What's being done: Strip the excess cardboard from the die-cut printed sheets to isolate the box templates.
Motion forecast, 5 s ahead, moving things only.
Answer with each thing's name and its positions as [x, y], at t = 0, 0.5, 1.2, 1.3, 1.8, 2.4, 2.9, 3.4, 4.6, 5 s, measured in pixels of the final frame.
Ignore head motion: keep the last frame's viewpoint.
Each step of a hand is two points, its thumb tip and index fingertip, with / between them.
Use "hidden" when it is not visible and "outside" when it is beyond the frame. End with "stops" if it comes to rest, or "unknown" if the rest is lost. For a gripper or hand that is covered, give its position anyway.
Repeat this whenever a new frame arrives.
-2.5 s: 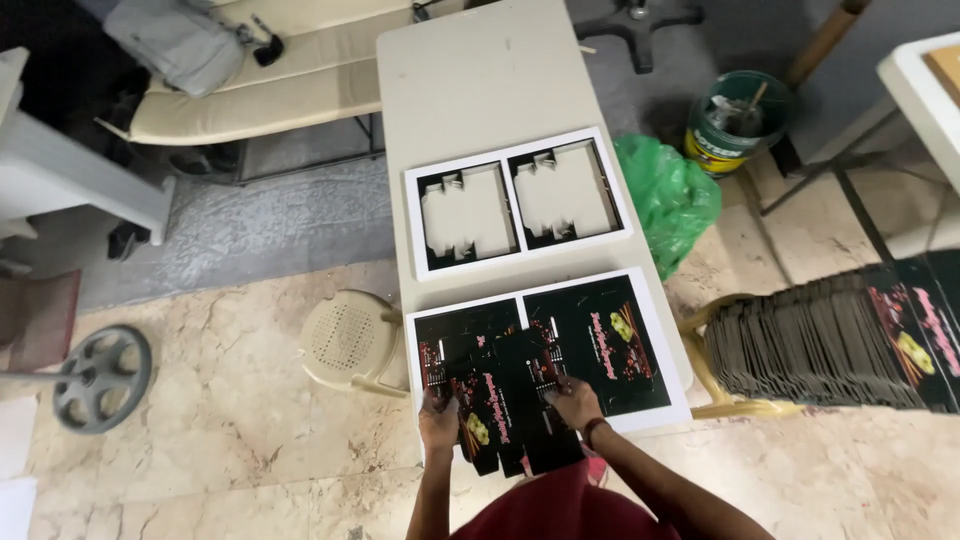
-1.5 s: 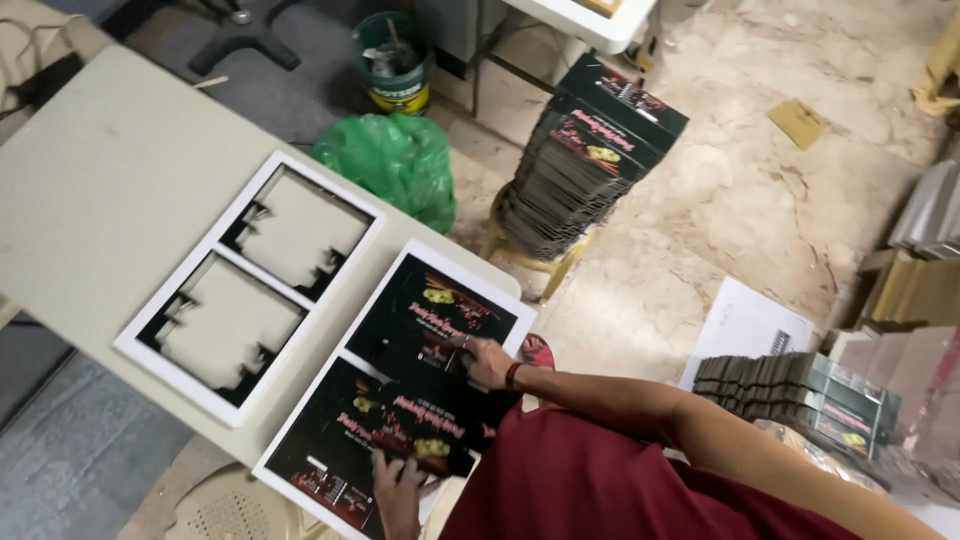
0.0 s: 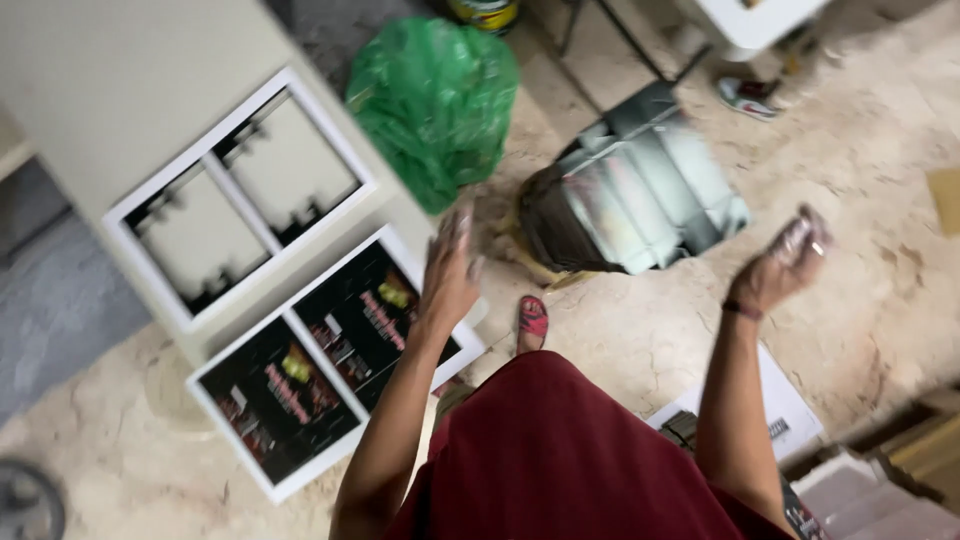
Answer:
white-bordered die-cut printed sheets: [330, 364] [322, 366] [322, 362] [320, 361] [307, 365] [306, 367] [299, 372] [290, 374] [325, 393] [314, 409]
left hand: [480, 260]/[466, 212] [258, 441]/[236, 441] [228, 385]/[210, 357] [226, 386]/[212, 359] [217, 389]/[199, 362] [209, 387]/[196, 365] [174, 391]/[184, 375] [160, 411]/[166, 404] [260, 501]/[243, 496] [301, 454]/[241, 459]
right hand: [808, 225]/[804, 208] [460, 328]/[474, 328] [458, 329]/[479, 326] [458, 328]/[479, 326] [442, 331]/[465, 329] [442, 334]/[465, 332] [445, 331]/[467, 332] [446, 333]/[468, 333] [466, 386]/[471, 373] [443, 373]/[460, 368]

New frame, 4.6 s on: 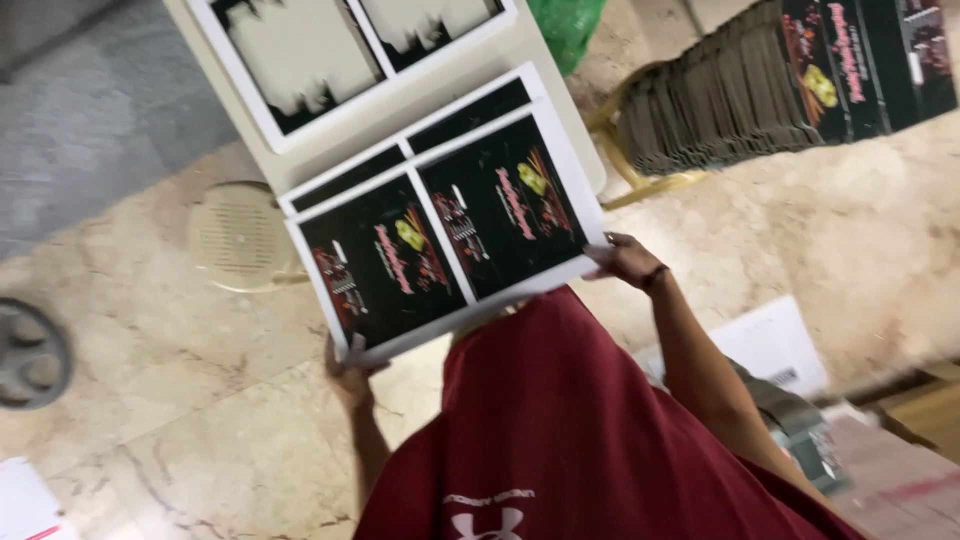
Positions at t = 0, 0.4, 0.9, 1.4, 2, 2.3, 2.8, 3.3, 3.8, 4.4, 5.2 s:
left hand: [358, 333]/[335, 331] [422, 285]/[370, 275] [526, 203]/[482, 165] [531, 203]/[495, 161] [515, 186]/[505, 149] [519, 181]/[514, 137] [544, 211]/[517, 162] [537, 214]/[519, 175] [496, 268]/[516, 205] [539, 241]/[533, 182] [523, 223]/[546, 178]
right hand: [584, 249]/[583, 241] [578, 224]/[578, 231] [580, 242]/[576, 229] [525, 200]/[552, 204] [491, 134]/[525, 137] [509, 139]/[543, 147] [551, 240]/[574, 241] [550, 233]/[588, 217] [514, 271]/[515, 283] [541, 262]/[529, 255] [532, 241]/[526, 248]

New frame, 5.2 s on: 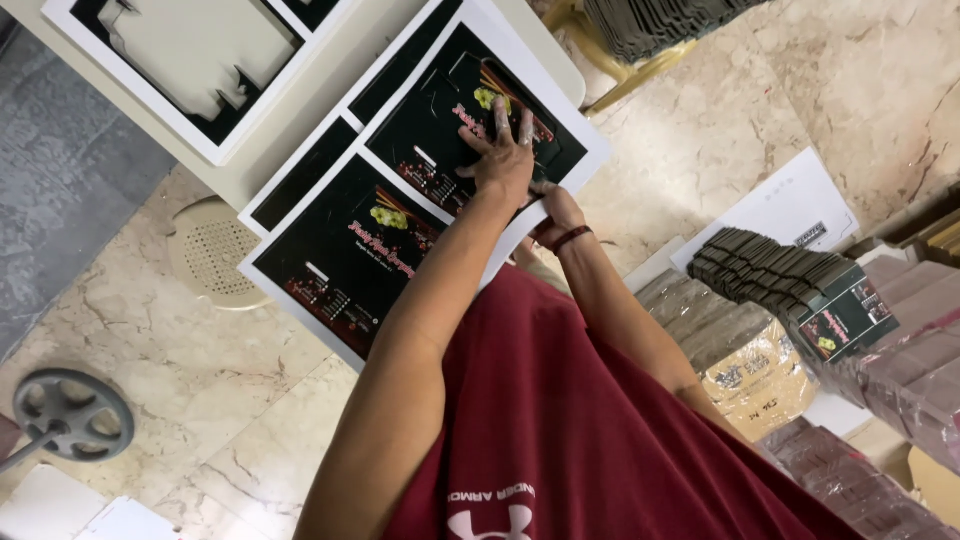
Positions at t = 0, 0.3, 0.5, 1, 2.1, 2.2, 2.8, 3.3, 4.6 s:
left hand: [514, 171]/[526, 112] [510, 148]/[529, 106] [507, 175]/[528, 113] [372, 193]/[328, 165] [403, 324]/[394, 265] [401, 322]/[395, 261] [371, 306]/[391, 249] [394, 292]/[386, 246] [422, 293]/[455, 265]
right hand: [529, 186]/[524, 195] [537, 202]/[545, 209] [537, 202]/[546, 204] [507, 237]/[511, 253] [400, 324]/[420, 325] [410, 337]/[425, 333] [394, 340]/[408, 338] [424, 340]/[434, 336] [427, 288]/[447, 285]

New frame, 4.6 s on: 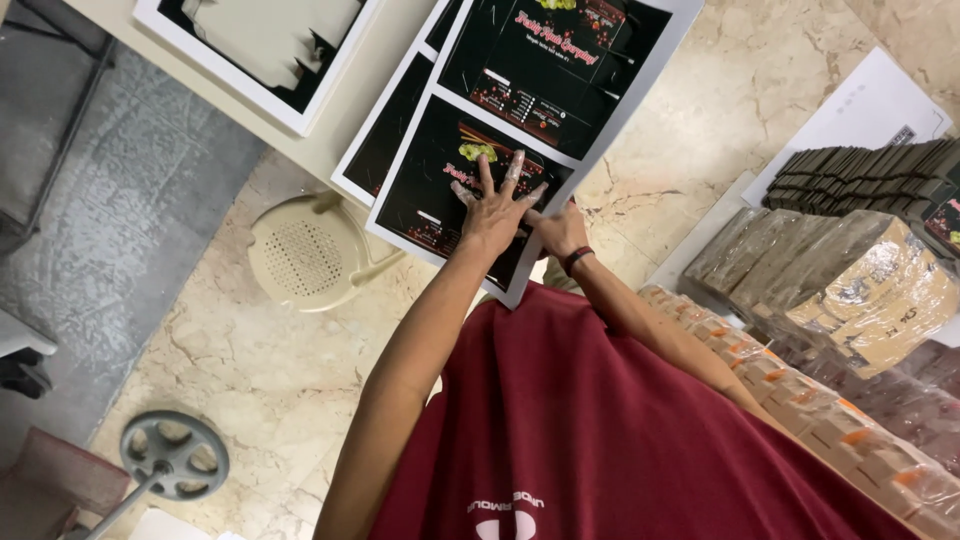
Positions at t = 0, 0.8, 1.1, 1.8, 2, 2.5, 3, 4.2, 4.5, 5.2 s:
white-bordered die-cut printed sheets: [510, 129] [511, 122] [509, 117] [556, 143] [529, 124] [504, 171] [484, 150] [492, 153] [492, 143] [492, 138]
left hand: [514, 224]/[544, 187] [512, 225]/[527, 192] [496, 217]/[524, 178] [523, 79]/[503, 67] [467, 114]/[456, 100] [539, 238]/[556, 242] [586, 119]/[554, 86] [576, 143]/[585, 56] [558, 123]/[587, 61] [562, 119]/[579, 67]
right hand: [518, 219]/[534, 218] [518, 199]/[530, 183] [529, 216]/[540, 208] [638, 145]/[636, 150] [638, 83]/[633, 82] [601, 20]/outside [625, 79]/[632, 89] [597, 161]/[594, 168] [589, 119]/[592, 142] [576, 126]/[588, 148]

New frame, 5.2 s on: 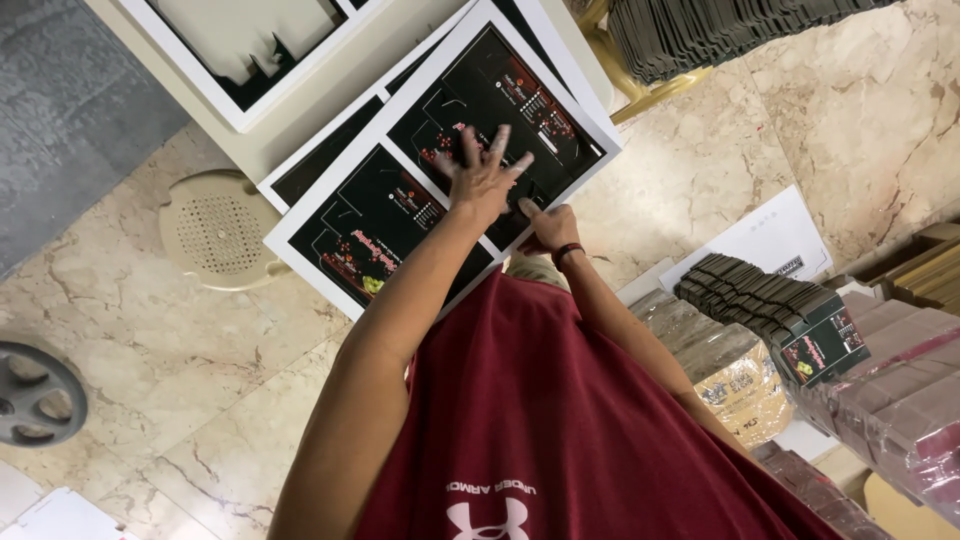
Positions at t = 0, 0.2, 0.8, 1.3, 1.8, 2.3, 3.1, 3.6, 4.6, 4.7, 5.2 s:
black printed box template bundle: hidden hidden hidden [499, 129] [498, 127] [493, 127] [902, 51] outside stops
left hand: [504, 198]/[530, 157] [510, 183]/[528, 155] [512, 191]/[529, 153] [579, 205]/[565, 193] [566, 206]/[573, 191] [569, 206]/[556, 195] [854, 21]/outside outside [542, 119]/[491, 71] [424, 211]/[359, 213] [368, 327]/[338, 315]
right hand: [514, 210]/[521, 229] [506, 211]/[517, 212] [588, 172]/[584, 185] [591, 190]/[577, 186] [592, 157]/[576, 179] [581, 164]/[571, 175] outside outside [951, 58]/[935, 42] [771, 113]/[754, 103] [484, 252]/[483, 250]

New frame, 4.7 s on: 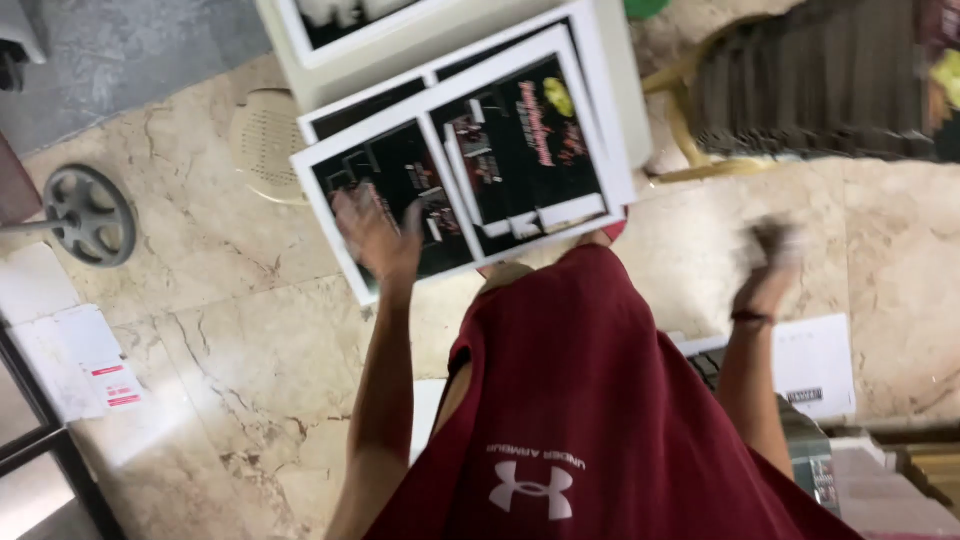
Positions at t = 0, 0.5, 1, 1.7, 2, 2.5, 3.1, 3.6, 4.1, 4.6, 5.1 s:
white-bordered die-cut printed sheets: [456, 187] [471, 189] [491, 173] [506, 180] [505, 185] [499, 178] [503, 182] [491, 180] [489, 186] [484, 181] [476, 146]
left hand: [417, 203]/[361, 184] [338, 286]/[320, 266] [455, 248]/[401, 190] [427, 280]/[455, 220] [419, 270]/[451, 218] [424, 270]/[453, 217] [431, 265]/[454, 218] [398, 242]/[393, 205] [390, 278]/[339, 275] [360, 253]/[327, 249] [337, 202]/[300, 203]
right hand: [783, 233]/[774, 218] [462, 261]/[469, 259] [476, 249]/[477, 240] [427, 273]/[432, 294] [438, 278]/[439, 304] [431, 271]/[426, 306] [418, 272]/[414, 309] [484, 325]/[496, 328] [618, 163]/[648, 148] [623, 144]/[640, 134] [621, 107]/[643, 87]

